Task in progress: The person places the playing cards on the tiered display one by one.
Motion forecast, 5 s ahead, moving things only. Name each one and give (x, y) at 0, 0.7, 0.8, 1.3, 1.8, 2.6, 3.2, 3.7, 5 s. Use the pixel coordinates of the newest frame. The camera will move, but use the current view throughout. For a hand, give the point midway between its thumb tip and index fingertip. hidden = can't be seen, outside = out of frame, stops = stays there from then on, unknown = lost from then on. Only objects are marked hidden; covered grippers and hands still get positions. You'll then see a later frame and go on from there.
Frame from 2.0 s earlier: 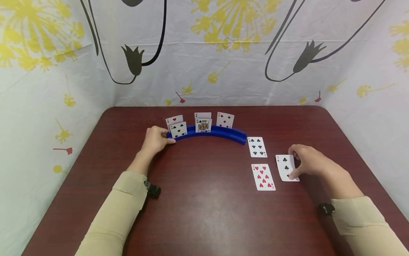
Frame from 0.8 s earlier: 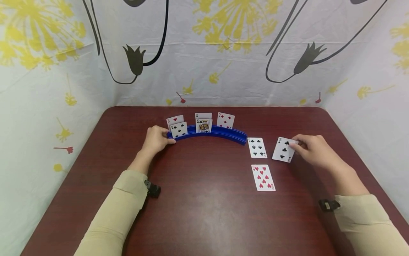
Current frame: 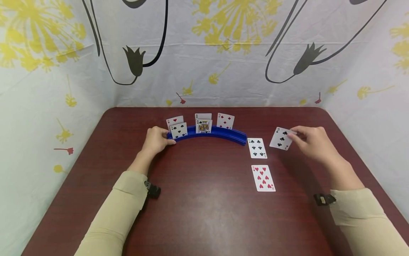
three of clubs playing card: (282, 139) (275, 133) (273, 133) (264, 131) (257, 129) (245, 127) (237, 127) (231, 127) (223, 129)
right hand: (293, 135) (286, 130) (284, 129) (274, 128) (266, 125) (253, 123) (245, 123) (238, 123) (230, 126)

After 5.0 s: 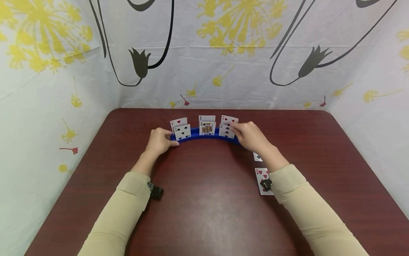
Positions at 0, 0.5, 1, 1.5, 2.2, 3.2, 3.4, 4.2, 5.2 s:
six of clubs playing card: (258, 156) (258, 156) (258, 156) (258, 156) (258, 156) (260, 151) (262, 150) (263, 148) (263, 137)
right hand: (234, 128) (234, 128) (242, 131) (250, 131) (260, 140) (266, 150) (266, 149) (268, 140) (270, 132)

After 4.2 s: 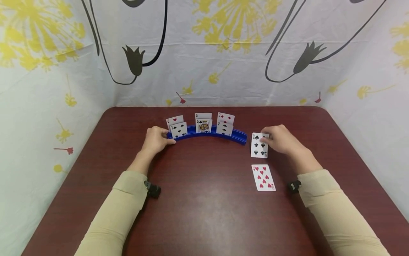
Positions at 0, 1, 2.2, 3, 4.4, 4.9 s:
six of clubs playing card: (259, 145) (259, 133) (249, 124) (243, 127) stops
right hand: (264, 137) (266, 129) (256, 119) (251, 122) (264, 139) (269, 146)

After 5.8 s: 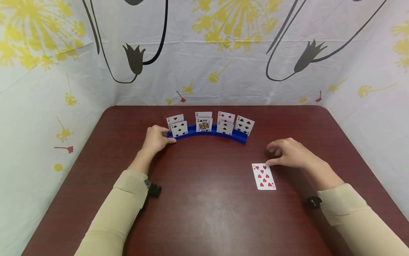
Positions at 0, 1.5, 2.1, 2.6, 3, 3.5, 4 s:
eight of hearts playing card: (263, 176) (264, 177) (262, 176) (247, 169) (247, 169) (247, 168) (254, 165)
right hand: (270, 158) (272, 174) (270, 172) (261, 161) (249, 167) (250, 167) (254, 160)

